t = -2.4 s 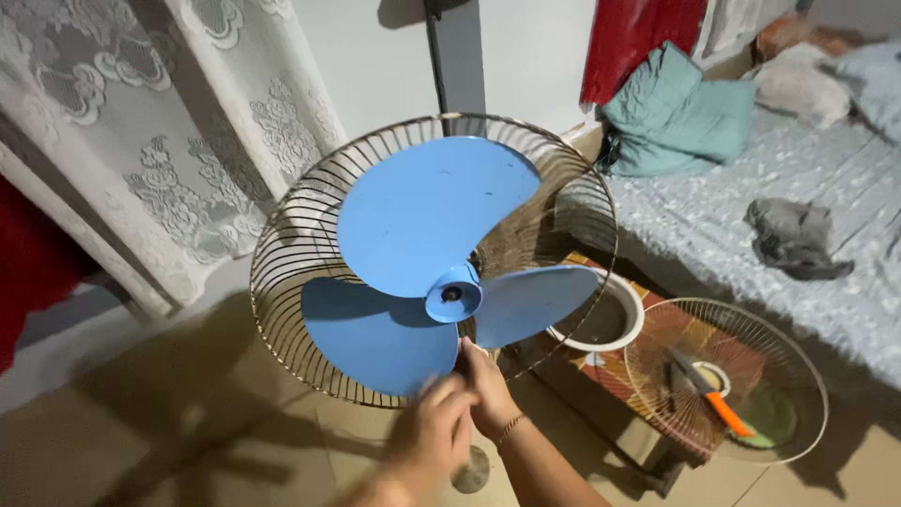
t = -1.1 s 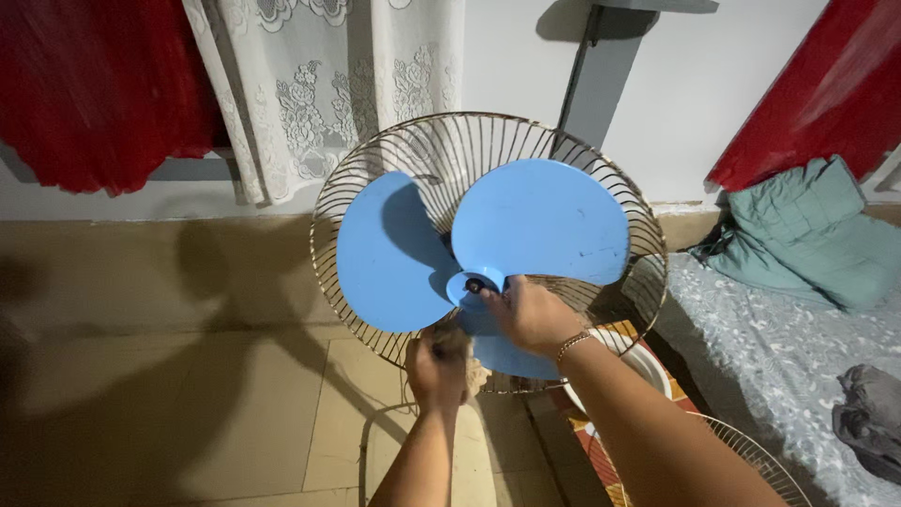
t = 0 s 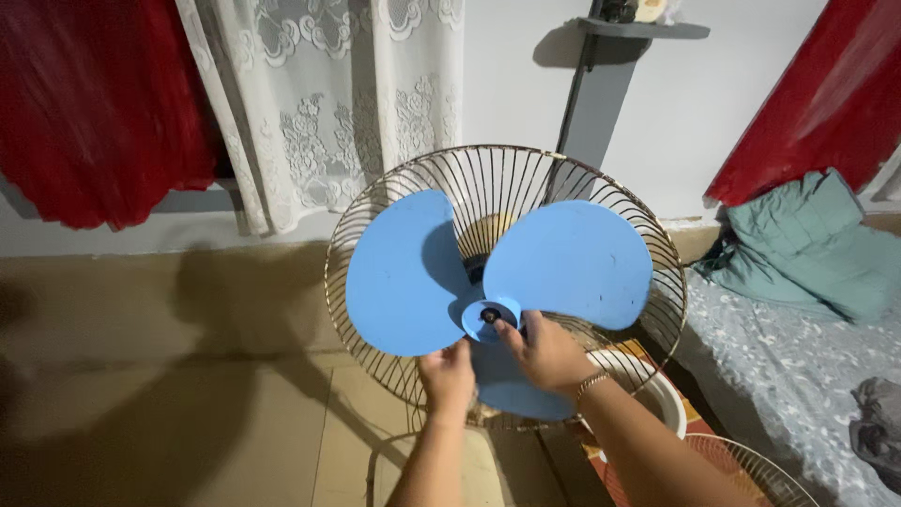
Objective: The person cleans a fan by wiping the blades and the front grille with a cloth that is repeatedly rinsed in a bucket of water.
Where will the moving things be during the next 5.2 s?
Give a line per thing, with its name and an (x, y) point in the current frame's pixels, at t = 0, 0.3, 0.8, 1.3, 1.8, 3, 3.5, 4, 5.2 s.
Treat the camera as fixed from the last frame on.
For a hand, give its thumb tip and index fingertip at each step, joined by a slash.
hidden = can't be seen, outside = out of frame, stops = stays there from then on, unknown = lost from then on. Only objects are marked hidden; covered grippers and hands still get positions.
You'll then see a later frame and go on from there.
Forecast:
beige cleaning cloth: (458, 369) (400, 352) (436, 340) (425, 355) (418, 261) (494, 228) (504, 239) (515, 234) (433, 405)
left hand: (460, 333)/(455, 322) (427, 319)/(426, 315) (436, 311)/(429, 307) (420, 295)/(415, 295) (457, 289)/(456, 282) (484, 259)/(493, 261) (508, 255)/(510, 255) (489, 264)/(507, 246) (422, 366)/(436, 355)
right hand: (500, 322)/(519, 321) (499, 329)/(517, 340) (493, 333)/(496, 356) (478, 314)/(499, 304) (506, 325)/(514, 309) (501, 331)/(510, 317) (498, 333)/(509, 318) (497, 332)/(511, 316) (467, 374)/(447, 360)

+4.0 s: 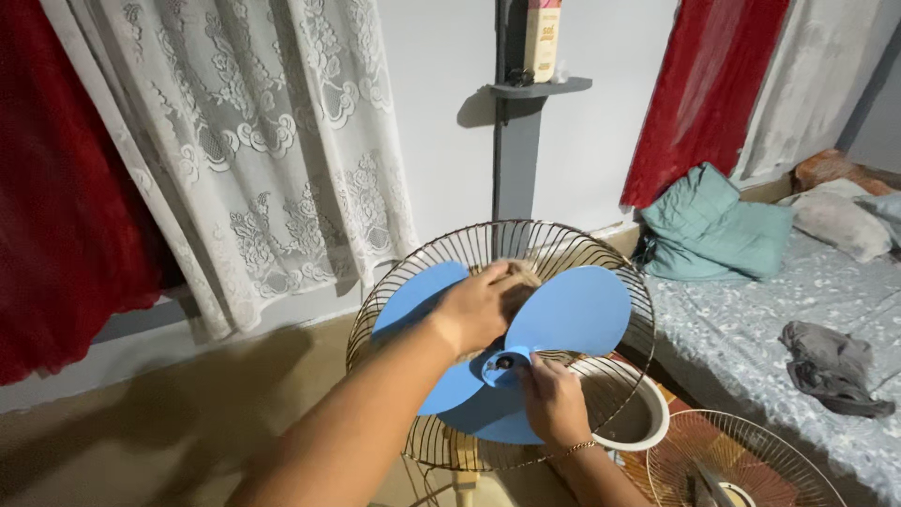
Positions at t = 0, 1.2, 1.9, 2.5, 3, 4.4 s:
beige cleaning cloth: (517, 280) (492, 453) (510, 459) (509, 472) (546, 394) (593, 470)
left hand: (502, 311)/(512, 292) (473, 419)/(482, 405) (476, 443)/(474, 429) (496, 485)/(493, 461) (477, 443)/(472, 423) (573, 482)/(568, 450)
right hand: (523, 369)/(529, 352) (514, 414)/(489, 408) (546, 442)/(533, 437) (528, 451)/(523, 444) (536, 404)/(559, 376) (589, 478)/(592, 452)

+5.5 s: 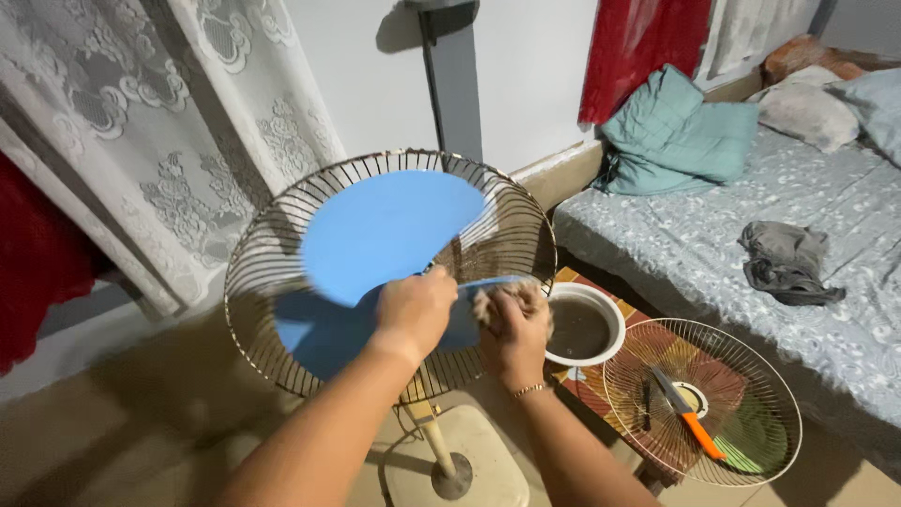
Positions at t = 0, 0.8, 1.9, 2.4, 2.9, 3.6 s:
blue three-blade fan propeller: (405, 289) (392, 295) (428, 316) (428, 316) hidden hidden
beige cleaning cloth: (507, 301) (425, 258) (582, 380) (577, 389) (557, 325) (591, 310)
left hand: (450, 292)/(444, 299) (412, 290)/(412, 279) (571, 414)/(542, 394) (542, 379)/(539, 369) (513, 323)/(506, 332) (564, 326)/(560, 322)
right hand: (487, 318)/(494, 294) (434, 256)/(445, 230) (610, 362)/(597, 357) (619, 386)/(619, 373) (597, 310)/(599, 302) (583, 335)/(574, 319)

